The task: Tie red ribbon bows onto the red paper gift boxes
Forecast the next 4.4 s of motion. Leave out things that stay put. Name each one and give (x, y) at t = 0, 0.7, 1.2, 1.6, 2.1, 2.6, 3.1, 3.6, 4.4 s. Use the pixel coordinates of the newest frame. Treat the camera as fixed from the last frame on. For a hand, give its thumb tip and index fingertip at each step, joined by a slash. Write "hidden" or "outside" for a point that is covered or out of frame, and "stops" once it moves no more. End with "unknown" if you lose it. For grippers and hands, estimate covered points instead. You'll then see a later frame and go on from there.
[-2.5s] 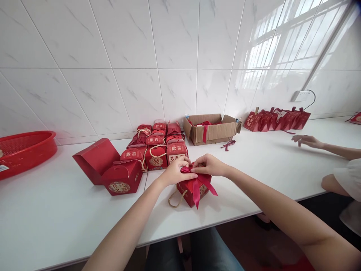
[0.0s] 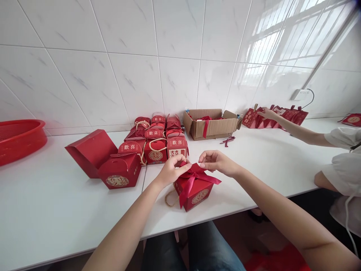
red gift box with ribbon bow: hidden hidden (205, 181) hidden (240, 122) (248, 113) (220, 130) (209, 136) (210, 166)
left hand: (191, 165)/(185, 168) (199, 173)/(189, 176) (201, 177)/(186, 177) (194, 168)/(183, 169) (194, 168)/(186, 167) (194, 168)/(184, 167) (193, 164)/(185, 167) (187, 155)/(190, 163) (187, 157)/(192, 160)
right hand: (200, 166)/(201, 164) (197, 161)/(198, 163) (194, 155)/(208, 164) (191, 158)/(197, 162) (197, 161)/(196, 162) (197, 160)/(197, 155) (198, 156)/(199, 157) (197, 156)/(196, 158) (216, 209)/(199, 172)

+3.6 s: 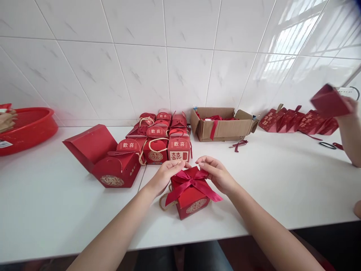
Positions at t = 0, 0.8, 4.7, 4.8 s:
red gift box with ribbon bow: (191, 195) (200, 201) outside outside
cardboard box of red ribbons: (223, 125) (223, 125) (233, 123) (236, 126)
left hand: (187, 162)/(191, 170) (188, 163)/(193, 167) (204, 190)/(212, 176) (213, 176)/(214, 158)
right hand: (199, 163)/(198, 165) (218, 233)/(200, 181) (223, 144)/(218, 143) (222, 149)/(218, 148)

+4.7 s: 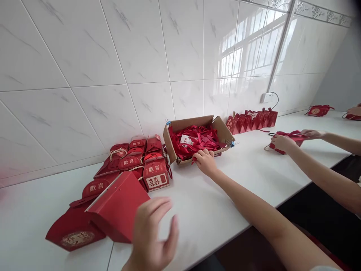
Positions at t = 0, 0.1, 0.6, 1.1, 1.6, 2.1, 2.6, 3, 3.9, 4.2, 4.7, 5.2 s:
cardboard box of red ribbons: (197, 140) (200, 142) (198, 144) (194, 145) stops
left hand: (180, 214)/(181, 197) (188, 195)/(184, 178) (187, 174)/(182, 164) (183, 176)/(182, 173) (184, 175)/(182, 173) (184, 176)/(182, 173) (184, 175)/(182, 173) (185, 175)/(182, 173) (185, 174)/(181, 170) (186, 174)/(182, 171) stops
right hand: (196, 159)/(192, 159) (196, 164)/(193, 164) (200, 169)/(194, 170) (187, 143)/(184, 144) (189, 143)/(186, 139) (182, 150)/(183, 145) (182, 151)/(181, 148) (186, 136)/(183, 136) (186, 169)/(183, 173) (189, 170)/(185, 175) (192, 172)/(188, 175) (202, 167)/(196, 166)

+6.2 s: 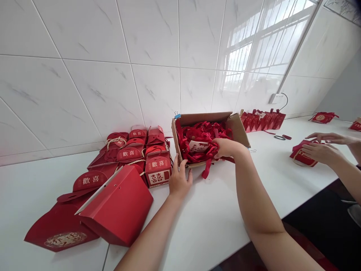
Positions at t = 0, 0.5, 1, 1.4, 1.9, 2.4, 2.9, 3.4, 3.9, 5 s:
cardboard box of red ribbons: (209, 139) (211, 140) (212, 139) (210, 138) (199, 134) stops
white printed card: (199, 147) (200, 155) (199, 148) (201, 142) (200, 164) (207, 167) stops
red strap with flower-shaped end: hidden hidden hidden (231, 156) (212, 157) (198, 144) (217, 176) (201, 158) (185, 154) (186, 161)
left hand: (189, 169)/(186, 161) (187, 173)/(187, 162) (188, 173)/(187, 163) (192, 170)/(184, 154) (184, 165)/(187, 165) (183, 153)/(185, 159) (204, 181)/(217, 171) (192, 159)/(196, 161) (178, 148)/(178, 154) (177, 151)/(179, 156)
right hand: (217, 157)/(211, 147) (216, 162)/(208, 159) (208, 161)/(206, 157) (214, 146)/(211, 146) (213, 159)/(207, 162) (204, 149)/(202, 142) (223, 174)/(227, 171) (199, 157)/(206, 146) (185, 146)/(187, 144) (183, 154)/(180, 149)

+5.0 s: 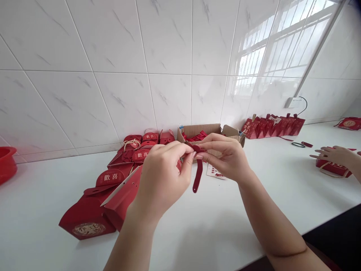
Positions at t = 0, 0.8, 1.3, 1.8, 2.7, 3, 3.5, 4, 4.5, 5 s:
plain red paper gift box: (121, 199) (121, 199) (142, 205) (154, 210) (198, 202) (197, 201) (196, 201) (195, 202) stops
white printed card: (215, 172) (215, 172) (215, 172) (215, 172) (219, 167) (219, 167) (219, 167) (221, 169) (230, 157) (224, 163)
red strap with flower-shaped end: (199, 164) (209, 171) (210, 174) (201, 171) stops
left hand: (192, 154)/(193, 159) (192, 160)/(193, 171) (137, 190)/(129, 179) (150, 200)/(140, 196) (189, 190)/(182, 184) (190, 190)/(183, 183) (188, 191)/(182, 185) (186, 190)/(182, 185) (185, 191)/(184, 183) (185, 190)/(181, 186)
right hand: (197, 157)/(194, 152) (201, 163)/(197, 165) (200, 168)/(208, 165) (210, 161)/(212, 162) (217, 169)/(223, 161) (214, 171)/(221, 167) (220, 166)/(223, 163) (222, 167)/(225, 166) (232, 154)/(237, 156) (227, 165)/(229, 141)

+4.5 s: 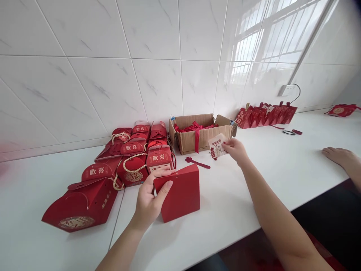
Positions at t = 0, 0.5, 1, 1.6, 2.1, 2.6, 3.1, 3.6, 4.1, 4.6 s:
plain red paper gift box: (178, 193) (179, 195) (179, 193) (178, 195) (176, 198) (175, 198) (178, 197) (177, 201) (183, 189) (182, 187)
white printed card: (218, 146) (204, 152) (194, 176) (178, 189) (176, 191) (176, 190) (178, 188) (176, 192) (181, 180) (182, 180)
red strap with flower-shaped end: (197, 163) (197, 163) (197, 163) (197, 163) (197, 163) (197, 163) (197, 163) (197, 163) (187, 159) (192, 160)
left hand: (170, 182)/(170, 175) (171, 182)/(167, 178) (169, 180)/(166, 174) (165, 182)/(166, 168) (172, 182)/(170, 173) (178, 184)/(161, 162) (177, 181)/(170, 180) (174, 184)/(165, 185) (178, 175)/(169, 176) (179, 175)/(172, 177)
right hand: (222, 144)/(227, 145) (213, 154)/(215, 131) (200, 168)/(198, 158) (189, 178)/(185, 172) (187, 178)/(186, 175) (187, 176)/(187, 174) (186, 178)/(188, 173) (197, 158)/(195, 158) (185, 162)/(186, 159) (188, 163)/(190, 160)

